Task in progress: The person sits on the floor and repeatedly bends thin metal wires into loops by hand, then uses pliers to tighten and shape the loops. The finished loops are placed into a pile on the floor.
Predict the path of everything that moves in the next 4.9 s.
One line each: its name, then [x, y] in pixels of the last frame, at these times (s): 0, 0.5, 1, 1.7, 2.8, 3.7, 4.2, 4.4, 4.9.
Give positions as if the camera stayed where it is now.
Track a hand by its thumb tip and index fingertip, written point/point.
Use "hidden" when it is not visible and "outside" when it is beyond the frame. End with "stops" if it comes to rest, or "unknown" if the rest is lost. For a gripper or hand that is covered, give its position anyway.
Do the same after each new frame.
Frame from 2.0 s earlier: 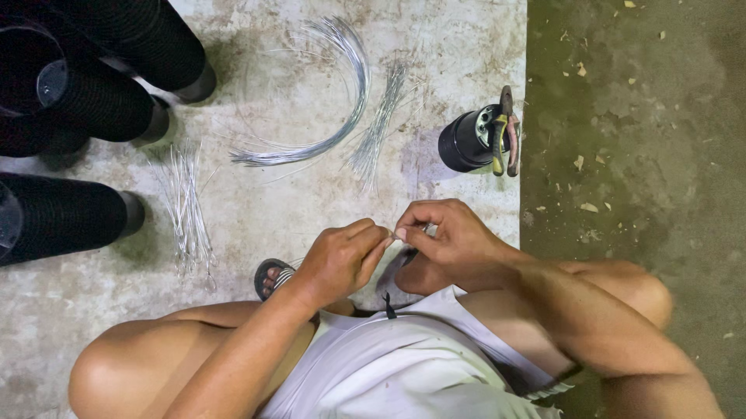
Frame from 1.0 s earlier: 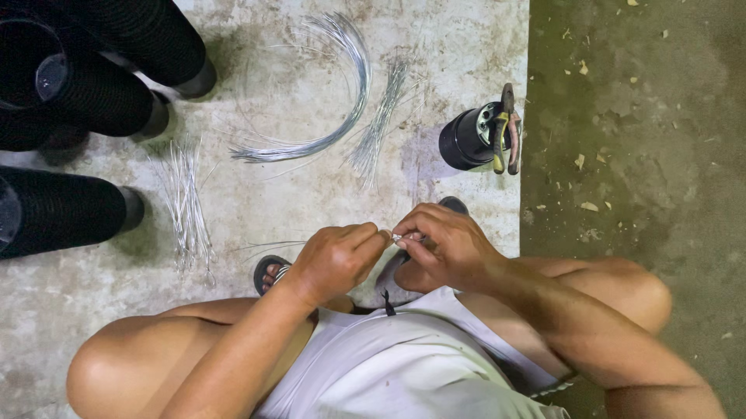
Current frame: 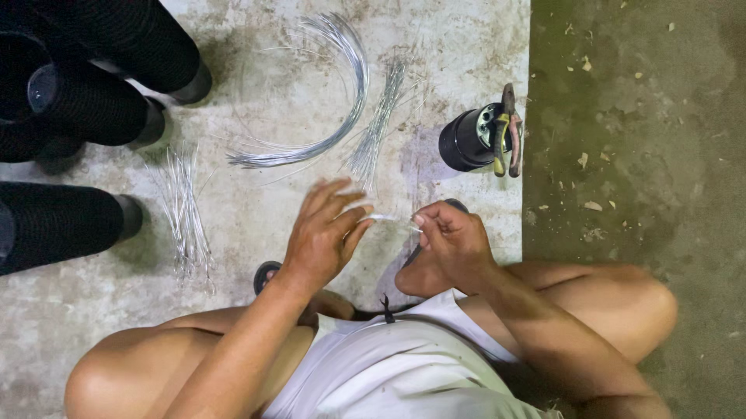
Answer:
pliers with yellow and pink handles: [508, 128] [508, 128] [508, 130] [358, 236] [360, 232] [357, 236] [361, 235] [362, 234] [366, 228]
thin twisted wire loop: [385, 218] [338, 188] [340, 178] [325, 199] [330, 203] [336, 201] [341, 205] [344, 205] [341, 197]
left hand: [367, 225]/[366, 208] [359, 204]/[364, 201] [339, 203]/[339, 191] [316, 211]/[324, 197] [321, 211]/[317, 212] [331, 211]/[341, 224] [330, 211]/[344, 224] [332, 214]/[346, 227] [335, 219]/[328, 208]
right hand: [418, 222]/[415, 225] [403, 202]/[404, 190] [498, 161]/[529, 138] [390, 255]/[380, 245] [393, 252]/[393, 248] [388, 261]/[376, 252] [387, 254]/[380, 243] [388, 252]/[381, 244] [392, 246]/[388, 237]

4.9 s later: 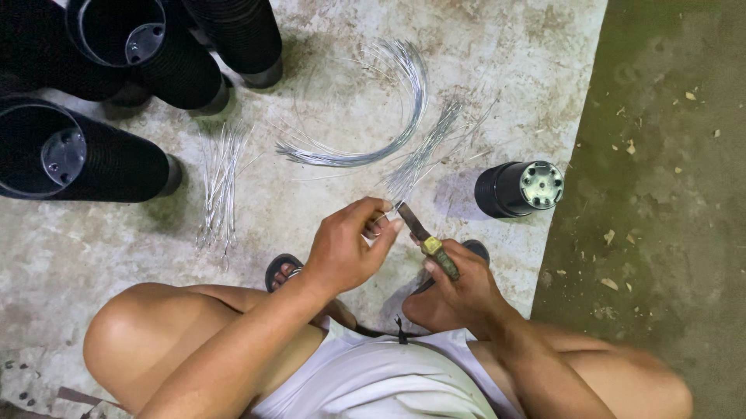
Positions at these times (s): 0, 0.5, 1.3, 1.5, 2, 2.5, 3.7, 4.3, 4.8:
left hand: [390, 227]/[384, 214] [372, 224]/[377, 207] [380, 217]/[379, 213] [381, 218]/[379, 216] [388, 214]/[393, 223] stops
right hand: [430, 264]/[427, 256] [424, 269]/[421, 258] [422, 270]/[419, 266] [424, 271]/[420, 265] [422, 272]/[414, 265] [421, 277]/[412, 264] [425, 271]/[418, 253] stops

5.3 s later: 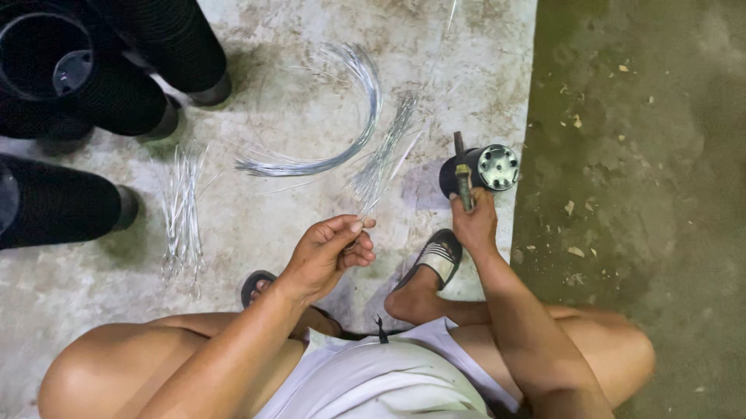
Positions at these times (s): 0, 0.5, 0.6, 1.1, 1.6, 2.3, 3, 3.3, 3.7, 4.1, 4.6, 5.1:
pliers with yellow and pink handles: [463, 172] [503, 165] [502, 165] [506, 179] stops
thin twisted wire loop: [375, 205] [384, 207] [383, 208] [377, 238] [385, 232] hidden hidden hidden hidden hidden hidden hidden
long curved silver wire: hidden hidden hidden hidden hidden hidden hidden hidden hidden [368, 157] [407, 142] [397, 238]
left hand: [354, 227]/[371, 226] [367, 231]/[373, 222] [367, 230]/[372, 221] [380, 245]/[381, 251] [378, 245]/[382, 246] [395, 258]/[378, 209] [376, 261]/[372, 225] [381, 287]/[376, 263] [372, 266]/[369, 243] [368, 261]/[365, 240] [375, 246]/[374, 236] [299, 196]/[298, 180]
right hand: [454, 197]/[466, 199] [487, 187]/[512, 180] [484, 190]/[509, 180] [380, 232]/[377, 234] [401, 220]/[390, 228] [382, 212]/[384, 213] [299, 280]/[296, 268] [362, 216]/[360, 219] [367, 159]/[368, 143] [363, 148]/[364, 142] [408, 135]/[405, 129] [430, 226]/[425, 220]

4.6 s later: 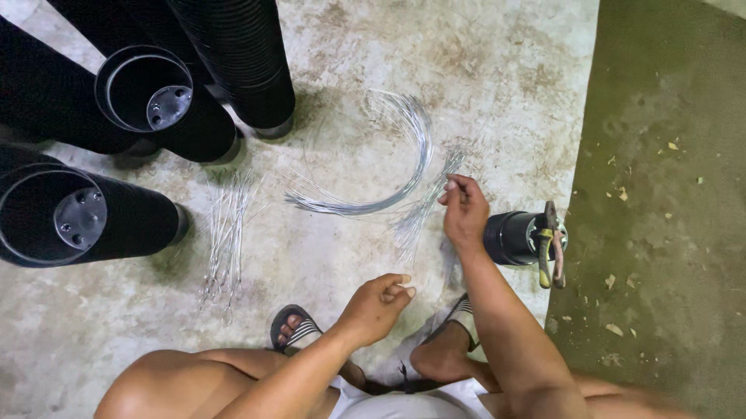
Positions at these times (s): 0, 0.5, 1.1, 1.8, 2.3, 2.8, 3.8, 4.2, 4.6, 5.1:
long curved silver wire: [449, 192] [432, 288] [413, 325] [365, 356] [412, 255] [406, 254] [393, 294] [418, 305] [422, 300] [416, 253]
left hand: [411, 294]/[408, 282] [341, 235]/[340, 218] [319, 221]/[319, 201] [384, 244]/[392, 235] [403, 260]/[409, 252] [400, 259]/[406, 253] [350, 232]/[366, 228] [323, 266]/[340, 258] [325, 274]/[338, 263] [400, 268]/[395, 255]
right hand: [451, 185]/[448, 178] [466, 280]/[461, 272] [483, 273]/[482, 250] [383, 339]/[367, 339] [423, 263]/[429, 239] [410, 258]/[412, 239] [425, 312]/[425, 305] [483, 322]/[489, 316] [487, 319]/[491, 313] [461, 274]/[460, 276]

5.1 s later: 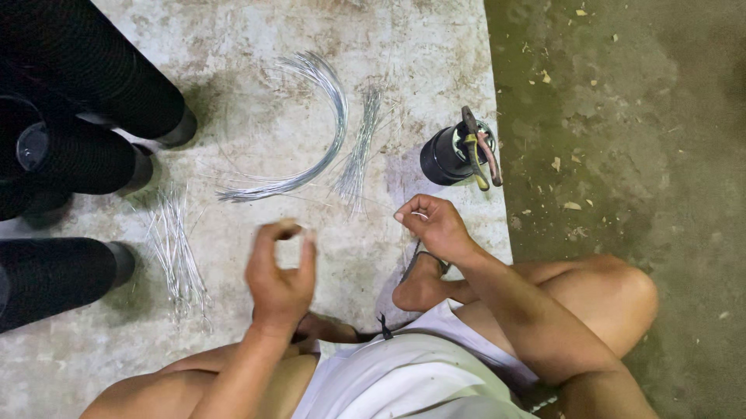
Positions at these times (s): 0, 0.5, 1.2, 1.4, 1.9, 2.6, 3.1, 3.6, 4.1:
long curved silver wire: [350, 211] [369, 238] [364, 233] [367, 236] [369, 243] [370, 254] [363, 253] [368, 257] [366, 261]
left hand: [310, 229]/[298, 218] [365, 240]/[365, 232] [360, 236]/[362, 234] [362, 239]/[362, 239] [368, 243]/[368, 256] [364, 259]/[362, 261] [361, 255]/[361, 269] [361, 266]/[358, 262] [367, 262]/[369, 275]
right hand: [399, 216]/[400, 218] [375, 239]/[377, 239] [377, 237]/[376, 240] [376, 240]/[375, 241] [380, 250]/[377, 242] [381, 251]/[380, 257] [396, 277]/[375, 256] [378, 256]/[376, 259] [377, 264]/[378, 260]

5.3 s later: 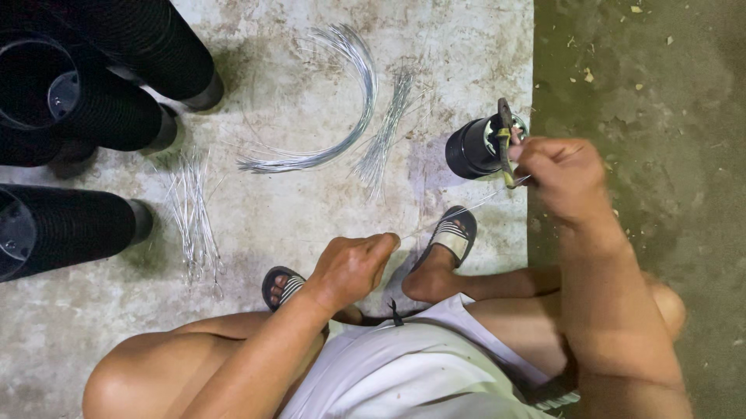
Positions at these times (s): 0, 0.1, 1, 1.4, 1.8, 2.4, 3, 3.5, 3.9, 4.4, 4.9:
long curved silver wire: [449, 215] [464, 204] [334, 176] [335, 175] [324, 163] [338, 166] [356, 207] [365, 219] [362, 227] stops
short straight silver wire: hidden hidden [384, 179] [402, 182] [408, 175] [409, 175] [387, 178] [373, 196] [375, 197] [379, 192] [381, 191]
left hand: [383, 254]/[390, 246] [384, 253]/[386, 248] [335, 203]/[348, 204] [340, 209]/[351, 202] [326, 197]/[340, 194] [336, 202]/[350, 200] [351, 208]/[365, 212] [360, 211]/[376, 216] [366, 212]/[377, 219] [366, 213]/[383, 217] [367, 213]/[384, 218]
right hand: [516, 153]/[520, 172] [550, 130]/[549, 150] [387, 184]/[381, 174] [402, 199]/[396, 193] [419, 214]/[411, 205] [413, 203]/[406, 198] [391, 200]/[384, 194] [375, 207]/[372, 205] [373, 208]/[373, 209] [376, 202]/[380, 206] [376, 205]/[379, 209]

